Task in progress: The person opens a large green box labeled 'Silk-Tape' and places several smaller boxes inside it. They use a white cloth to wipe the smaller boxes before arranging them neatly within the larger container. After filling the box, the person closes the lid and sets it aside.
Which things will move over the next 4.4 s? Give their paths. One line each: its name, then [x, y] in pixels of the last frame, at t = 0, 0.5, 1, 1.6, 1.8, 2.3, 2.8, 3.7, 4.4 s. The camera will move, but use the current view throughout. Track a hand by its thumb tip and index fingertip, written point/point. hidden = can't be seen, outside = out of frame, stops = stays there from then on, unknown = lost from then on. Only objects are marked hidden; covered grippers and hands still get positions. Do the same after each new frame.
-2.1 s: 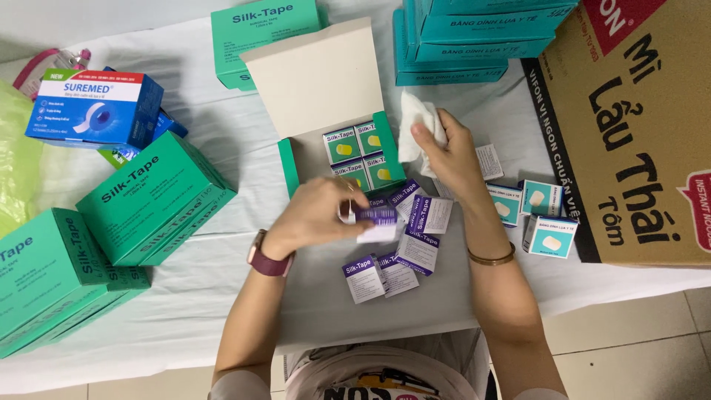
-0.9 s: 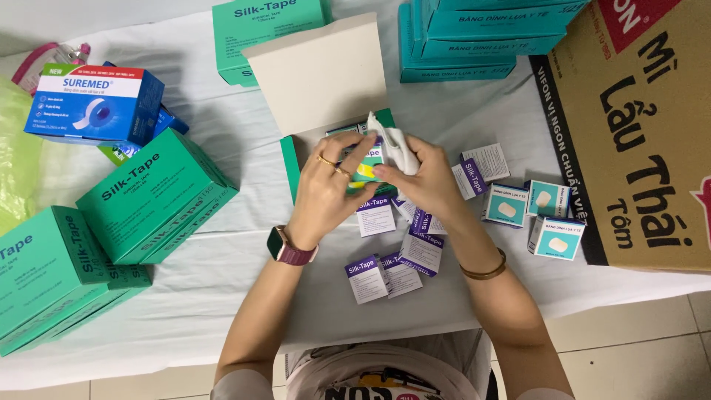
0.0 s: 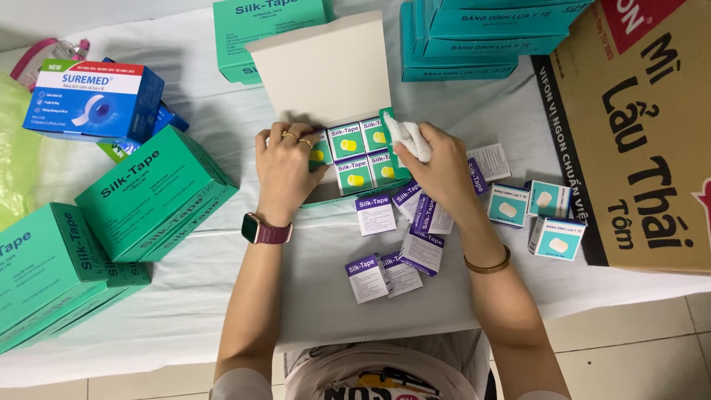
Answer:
white cloth: [408, 138] [415, 136] [417, 136] [365, 166] [384, 169] [414, 151] [415, 150] [417, 149] [442, 141]
small purple and green Silk-Tape box: [375, 214] [378, 216] [384, 196] [361, 173] [369, 177] [390, 185] [380, 178] [320, 188] [325, 179]
left hand: [322, 168]/[319, 135] [374, 242]/[368, 208] [382, 226]/[388, 172] [382, 189]/[346, 141] [381, 194]/[347, 138] [381, 210]/[363, 164] [378, 202]/[376, 160] [322, 204]/[319, 175] [383, 308]/[381, 248]
right hand: [396, 146]/[407, 141] [402, 143]/[412, 133] [416, 134]/[413, 128] [360, 171]/[362, 129] [387, 149]/[382, 121] [429, 126]/[410, 115] [371, 180]/[371, 175] [406, 143]/[404, 142] [431, 131]/[431, 126]

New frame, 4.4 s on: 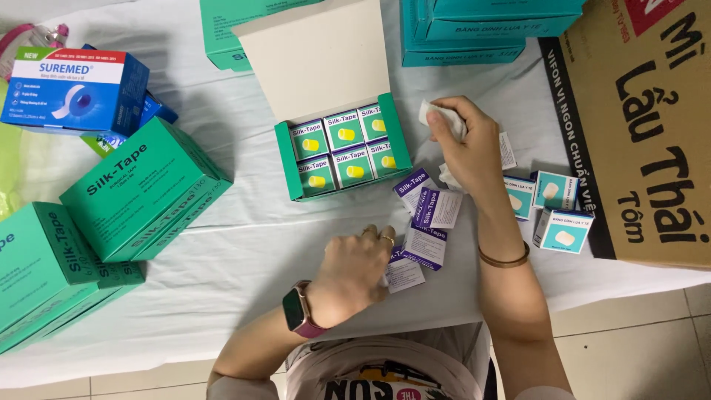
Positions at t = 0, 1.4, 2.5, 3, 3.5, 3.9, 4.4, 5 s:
white cloth: [443, 124] hidden [471, 94] [450, 111] [435, 116] [414, 112] [409, 113] [433, 110]
small purple and green Silk-Tape box: [369, 270] [387, 168] [376, 106] stops
small purple and green Silk-Tape box: [437, 209] [437, 209] [437, 209] [439, 168] [410, 128] [392, 136] [396, 141] [413, 145]
left hand: [382, 298]/[380, 237] [373, 191]/[375, 145] [435, 188]/[412, 162] [408, 179]/[403, 157] [411, 161]/[391, 101] [400, 161]/[378, 95] [407, 165]/[378, 96] [400, 171]/[401, 117]
right hand: [431, 114]/[432, 109] [379, 166]/[381, 156] [460, 92]/[479, 65] [453, 98]/[447, 93] [419, 121]/[429, 95] [409, 134]/[411, 116] [410, 120]/[410, 94] [429, 119]/[412, 112]

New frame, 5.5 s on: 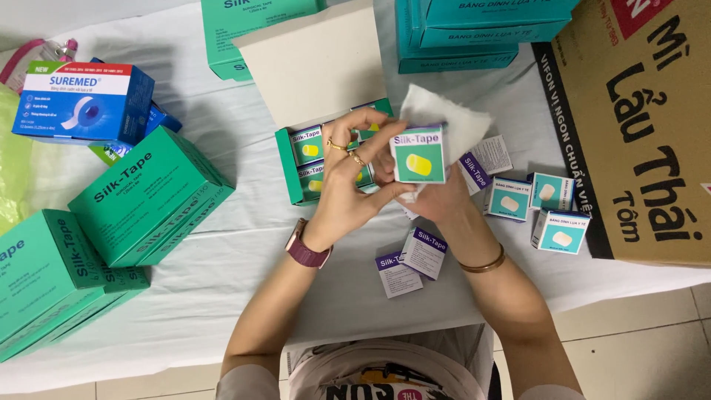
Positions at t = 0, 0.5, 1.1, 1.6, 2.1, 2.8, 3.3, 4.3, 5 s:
white cloth: [447, 122] [436, 118] [414, 132] [450, 108] [449, 107] [409, 144] [441, 131] [436, 122] [444, 115]
small purple and green Silk-Tape box: [419, 156] [363, 158] [372, 160] stops
small purple and green Silk-Tape box: [416, 193] [416, 193] [416, 193] [416, 191] [419, 183] [386, 157] [397, 146] [336, 131] [334, 130]
left hand: [410, 193]/[404, 127] [351, 184]/[345, 135] [367, 190]/[354, 140] [427, 220]/[421, 179] [424, 211]/[435, 152] [404, 181]/[379, 127] [391, 172]/[377, 121] [333, 156]/[324, 117] [425, 279]/[441, 241]
right hand: [427, 131]/[393, 149] [432, 115]/[427, 107] [410, 132]/[413, 125] [454, 98]/[452, 90] [460, 103]/[456, 85] [400, 141]/[397, 117] [445, 108]/[404, 112] [440, 108]/[443, 102] [455, 99]/[454, 101]

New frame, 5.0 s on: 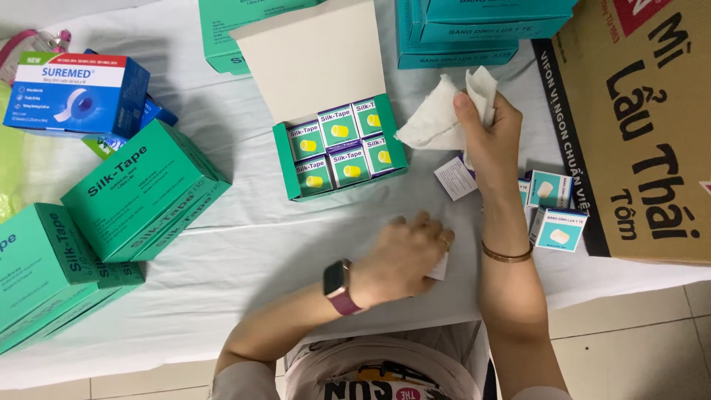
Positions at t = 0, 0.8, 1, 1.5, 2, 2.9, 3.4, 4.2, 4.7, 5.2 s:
white cloth: [447, 113] [405, 135] [411, 145] [423, 151] [435, 132] [468, 155] [462, 147] [489, 121] [419, 141] [431, 145]
small purple and green Silk-Tape box: [433, 262] [395, 157] [394, 157] [409, 152] [338, 166] [348, 164] stops
small purple and green Silk-Tape box: [457, 178] [457, 178] [457, 178] [457, 178] [457, 178] [450, 177] [429, 177] [387, 147] [393, 159] [386, 150]
left hand: [424, 278]/[441, 240] [396, 172]/[392, 126] [396, 180]/[388, 129] [387, 178]/[386, 131] [330, 188]/[326, 142] [349, 176]/[333, 138] [380, 200]/[382, 149] [404, 184]/[386, 130] [397, 179]/[398, 125] [392, 171]/[380, 118]
right hand: [459, 98]/[457, 100] [412, 124]/[390, 96] [415, 124]/[396, 102] [402, 152]/[397, 140] [423, 122]/[422, 128] [448, 197]/[481, 145] [437, 178]/[451, 155] [468, 114]/[459, 102] [394, 146]/[401, 103] [448, 120]/[409, 129]

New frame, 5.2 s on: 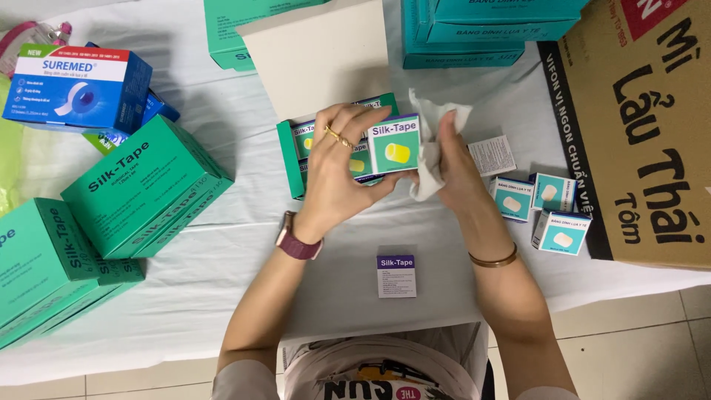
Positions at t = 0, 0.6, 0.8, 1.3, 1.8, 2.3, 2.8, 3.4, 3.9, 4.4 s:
white cloth: [434, 142] [423, 134] [421, 140] [436, 127] [510, 111] [490, 119] [447, 147] [520, 119] [434, 116] [414, 119]
small purple and green Silk-Tape box: [396, 146] [400, 149] [397, 146] [307, 135] [308, 130] [314, 128] stops
small purple and green Silk-Tape box: [397, 276] [397, 276] [397, 276] [397, 276] [397, 276] [397, 276] [397, 276] [406, 272] [401, 147] [409, 154]
small teal, white and navy tape box: [491, 156] [491, 156] [491, 156] [491, 156] [491, 156] [472, 142] [420, 170] [484, 150] [529, 135] [529, 135]
left hand: [395, 168]/[386, 114] [392, 174]/[399, 128] [383, 168]/[397, 118] [307, 160]/[302, 115] [314, 153]/[304, 112] [344, 140]/[327, 110] [410, 199]/[427, 131] [404, 298]/[420, 240] [407, 178]/[397, 119] [394, 179]/[394, 134]
right hand: [453, 117]/[412, 126] [399, 160]/[393, 145] [391, 159]/[397, 151] [430, 122]/[430, 120] [489, 110]/[514, 96] [461, 152]/[492, 127] [451, 154]/[430, 152] [506, 148]/[537, 108] [459, 144]/[429, 108] [440, 123]/[408, 120]

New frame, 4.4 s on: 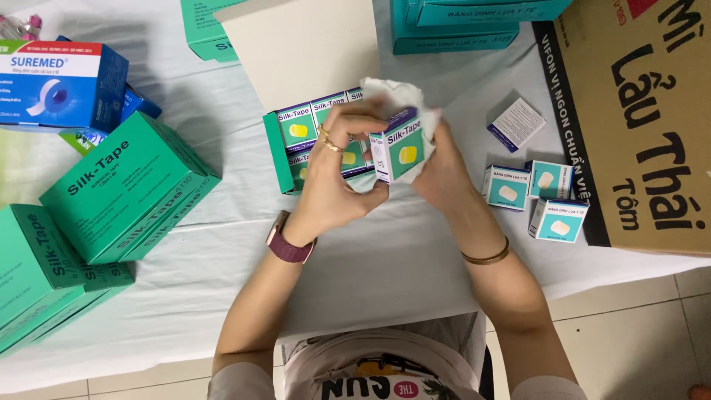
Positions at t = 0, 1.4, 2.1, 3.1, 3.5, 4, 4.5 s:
white cloth: [402, 111] [413, 119] [406, 136] [438, 154] [425, 161] stops
large green Silk-Tape box with hinged lid: [330, 137] [330, 137] [338, 129] stops
small purple and green Silk-Tape box: [398, 148] [311, 162] [313, 157] hidden hidden hidden hidden
left hand: [383, 174]/[382, 127] [312, 175]/[316, 124] [298, 159]/[277, 139] [290, 166]/[298, 109] [299, 195]/[309, 111] [304, 185]/[307, 102] [315, 191]/[311, 102]
right hand: [429, 115]/[397, 112] [419, 110]/[410, 127] [396, 140]/[407, 137] [431, 123]/[420, 93] [403, 155]/[398, 130] [402, 147]/[402, 125] [403, 157]/[403, 133]

